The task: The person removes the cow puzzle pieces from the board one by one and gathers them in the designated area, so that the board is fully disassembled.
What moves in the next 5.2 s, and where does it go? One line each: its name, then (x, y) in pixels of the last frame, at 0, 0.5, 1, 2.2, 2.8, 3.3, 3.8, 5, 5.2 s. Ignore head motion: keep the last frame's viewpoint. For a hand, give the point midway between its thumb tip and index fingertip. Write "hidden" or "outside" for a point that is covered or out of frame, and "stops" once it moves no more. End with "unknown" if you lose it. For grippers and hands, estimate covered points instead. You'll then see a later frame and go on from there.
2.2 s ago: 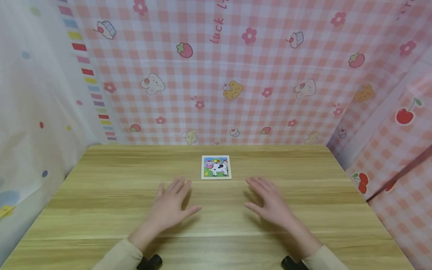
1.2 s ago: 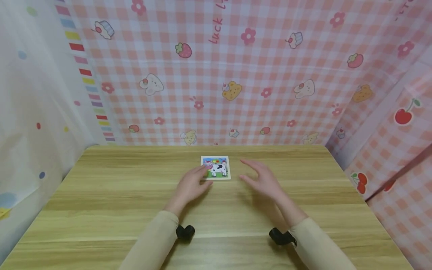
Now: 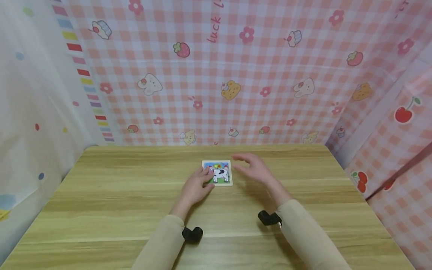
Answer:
wooden cow puzzle board: (217, 173) (219, 184) (220, 192) (221, 200) stops
blue and pink puzzle piece: (209, 165) (210, 175) (210, 183) (210, 190) stops
blue puzzle piece with yellow patch: (217, 166) (218, 175) (219, 183) (220, 190) stops
blue and purple puzzle piece: (225, 167) (227, 176) (229, 184) hidden hidden hidden hidden hidden hidden
left hand: (213, 177) (214, 188) (214, 196) (212, 205) stops
right hand: (231, 160) (227, 166) (224, 174) (218, 181) (212, 186) (207, 187) stops

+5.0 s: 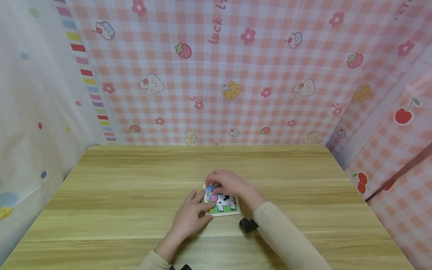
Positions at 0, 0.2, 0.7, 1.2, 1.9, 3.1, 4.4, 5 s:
blue and pink puzzle piece: (211, 189) (211, 189) (213, 188) (224, 186) (257, 184) (276, 181) stops
right hand: (208, 188) (208, 187) (211, 184) (221, 182) (253, 179) (270, 176) (267, 170) (245, 172)

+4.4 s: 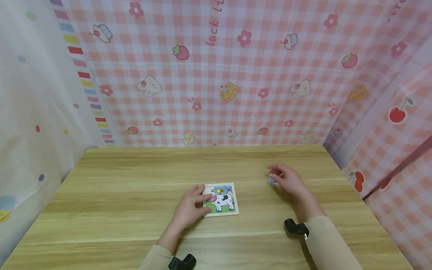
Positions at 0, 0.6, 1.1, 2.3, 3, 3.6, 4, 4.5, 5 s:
right hand: (265, 170) (244, 172) (228, 180) (213, 190) stops

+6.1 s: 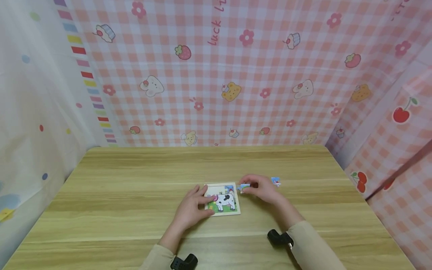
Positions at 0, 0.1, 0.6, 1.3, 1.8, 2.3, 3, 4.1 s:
blue puzzle piece with yellow patch: (244, 187) (248, 186) (267, 185) (285, 182) (289, 181) (286, 180) (286, 180) hidden
right hand: (239, 185) (243, 184) (261, 181) (277, 179) (280, 178) (279, 177) (279, 177) (259, 177)

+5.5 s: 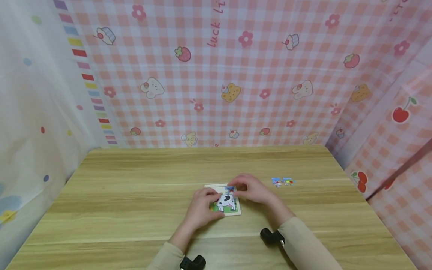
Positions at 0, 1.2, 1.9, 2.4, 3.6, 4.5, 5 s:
blue and purple puzzle piece: (231, 190) (231, 190) (231, 190) (230, 188) (248, 189) (285, 186) (297, 185)
right hand: (229, 188) (227, 191) (226, 190) (225, 187) (243, 184) (279, 181) (290, 178)

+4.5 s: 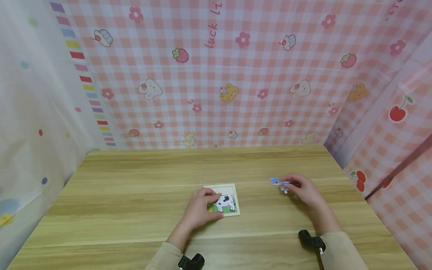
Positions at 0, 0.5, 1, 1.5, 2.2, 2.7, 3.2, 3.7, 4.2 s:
blue and purple puzzle piece: (283, 186) (296, 185) (299, 183) stops
right hand: (278, 181) (289, 178) (292, 177) (290, 176) (291, 176) (293, 175) (293, 177) (274, 178) (244, 186)

